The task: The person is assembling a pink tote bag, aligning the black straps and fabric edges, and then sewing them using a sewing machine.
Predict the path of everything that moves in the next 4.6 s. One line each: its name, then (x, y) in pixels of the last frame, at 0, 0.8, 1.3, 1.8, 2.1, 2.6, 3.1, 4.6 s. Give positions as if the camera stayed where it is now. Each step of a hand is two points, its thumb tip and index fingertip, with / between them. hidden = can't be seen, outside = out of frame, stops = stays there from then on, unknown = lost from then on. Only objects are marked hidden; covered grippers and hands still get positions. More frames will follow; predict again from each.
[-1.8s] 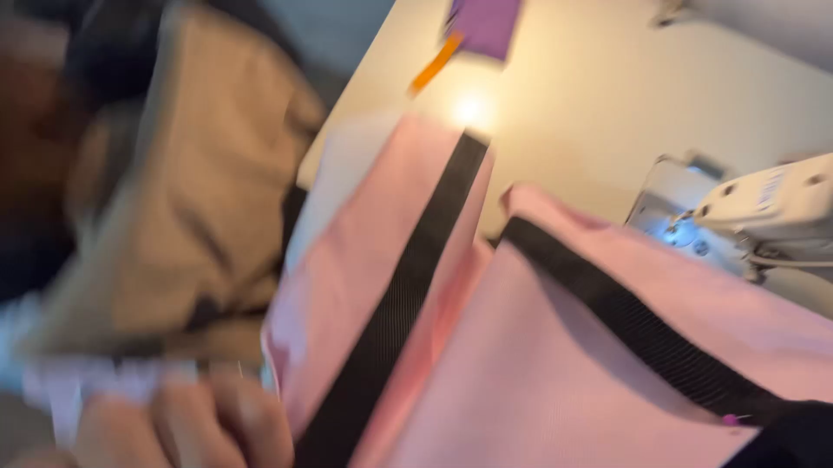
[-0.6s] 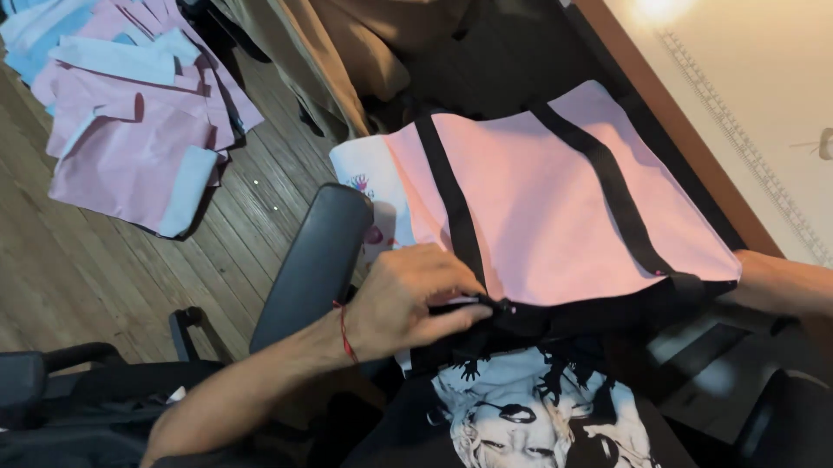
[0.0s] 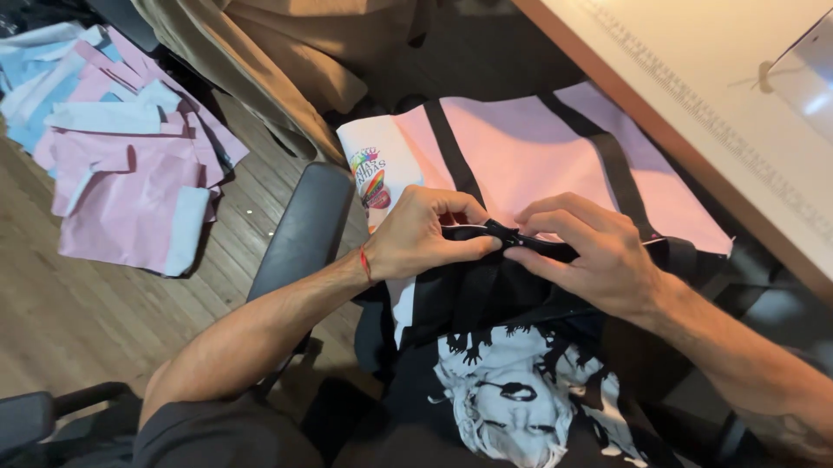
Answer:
pink tote bag with black straps: (534, 202) (539, 210) (535, 218) (534, 222) (537, 218) stops
left hand: (488, 245)/(485, 234) (490, 254)/(492, 232) (494, 269)/(496, 249) (497, 269)/(498, 249) (494, 269)/(492, 251) (496, 275)/(488, 261) (496, 274)/(490, 261) (487, 271)/(483, 251)
right hand: (515, 253)/(527, 225) (522, 257)/(526, 237) (520, 275)/(515, 253) (516, 277)/(510, 250) (517, 272)/(512, 260) (514, 277)/(509, 263) (513, 275)/(508, 256) (515, 272)/(510, 253)

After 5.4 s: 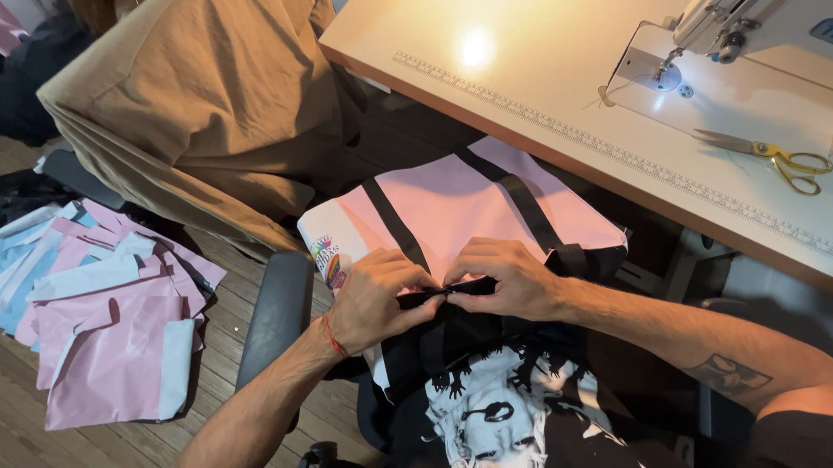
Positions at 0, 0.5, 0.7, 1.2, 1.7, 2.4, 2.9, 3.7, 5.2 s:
pink tote bag with black straps: (462, 241) (460, 236) (457, 233) (451, 241) (449, 239) (452, 251) (455, 252) (450, 252) (451, 262)
right hand: (455, 300)/(450, 283) (447, 297)/(452, 284) (447, 296)/(456, 286) (458, 312)/(451, 292) (460, 301)/(453, 279) (459, 298)/(447, 283) (458, 302)/(450, 285) (460, 305)/(453, 298) (455, 314)/(453, 303)

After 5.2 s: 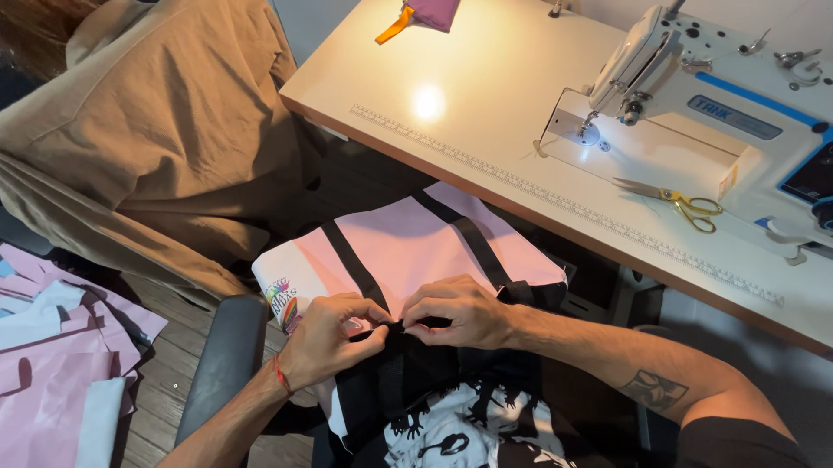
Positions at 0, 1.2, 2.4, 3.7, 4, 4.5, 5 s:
pink tote bag with black straps: (410, 283) (402, 278) (395, 271) stops

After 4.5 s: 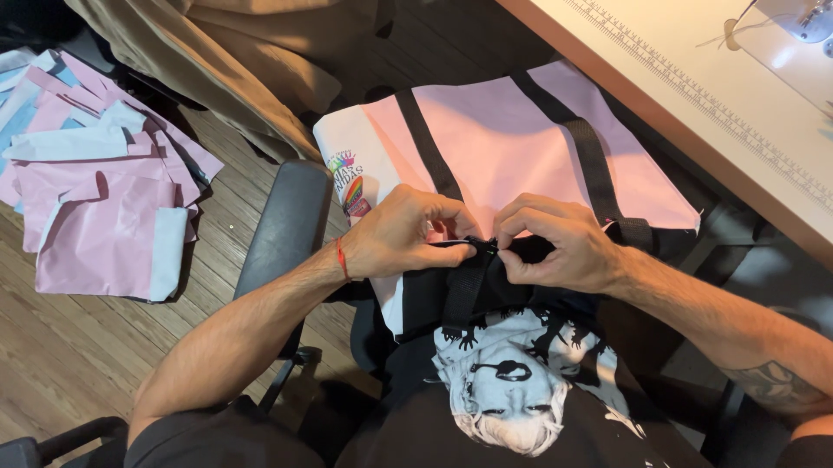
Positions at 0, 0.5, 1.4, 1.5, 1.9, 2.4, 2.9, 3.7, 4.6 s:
pink tote bag with black straps: (501, 185) (501, 186) (500, 192) (500, 193) (499, 199) (496, 199) (497, 200) stops
right hand: (504, 256)/(507, 242) (505, 256)/(506, 242) (498, 250)/(492, 233) (498, 251)/(493, 235) (503, 260)/(496, 232) (495, 262)/(494, 246) (494, 258)/(501, 249) (495, 263)/(493, 247) (490, 261)/(494, 246)

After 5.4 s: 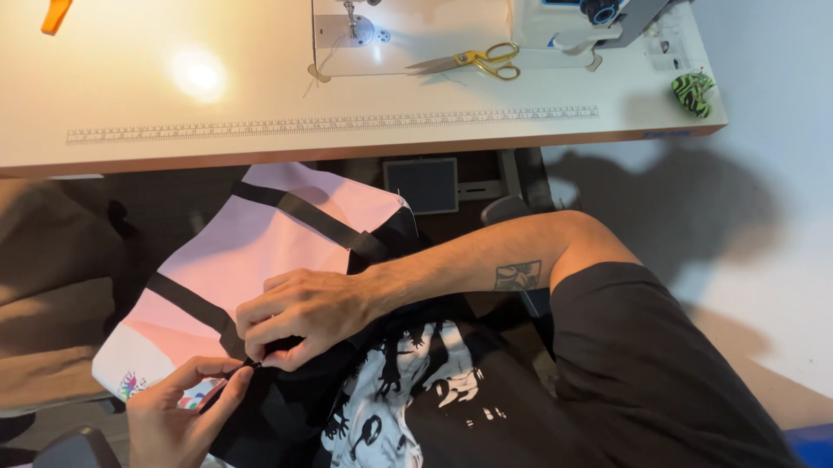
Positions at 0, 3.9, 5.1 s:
pink tote bag with black straps: (267, 286) (186, 329) (152, 329)
left hand: (241, 376)/(237, 365) (426, 428)/(384, 397) (184, 383)/(175, 367)
right hand: (270, 365)/(266, 357) (222, 349)/(192, 349) (215, 349)/(196, 345)

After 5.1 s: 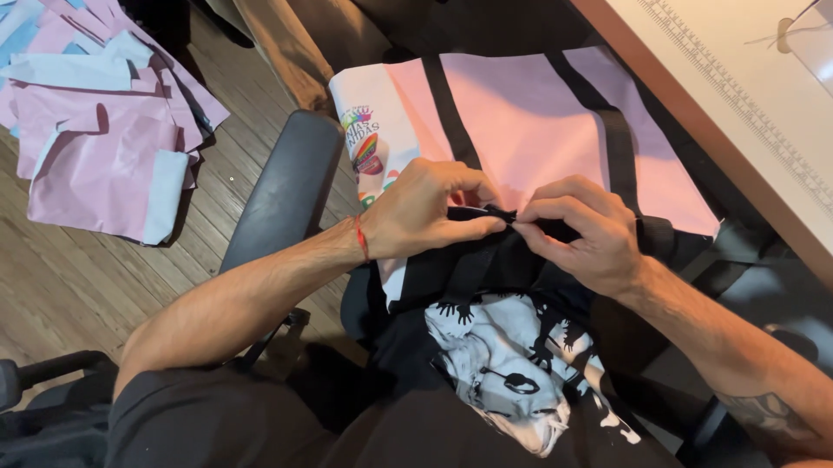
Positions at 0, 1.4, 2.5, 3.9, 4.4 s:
pink tote bag with black straps: (521, 169) (532, 173) (554, 193) stops
small sewing pin: (513, 221) (518, 224) hidden outside hidden
left hand: (495, 227)/(496, 208) (503, 233)/(501, 216) (506, 243)/(513, 225) (495, 232)/(493, 214) (500, 234)/(502, 219)
right hand: (520, 226)/(526, 214) (524, 235)/(529, 225) outside outside outside

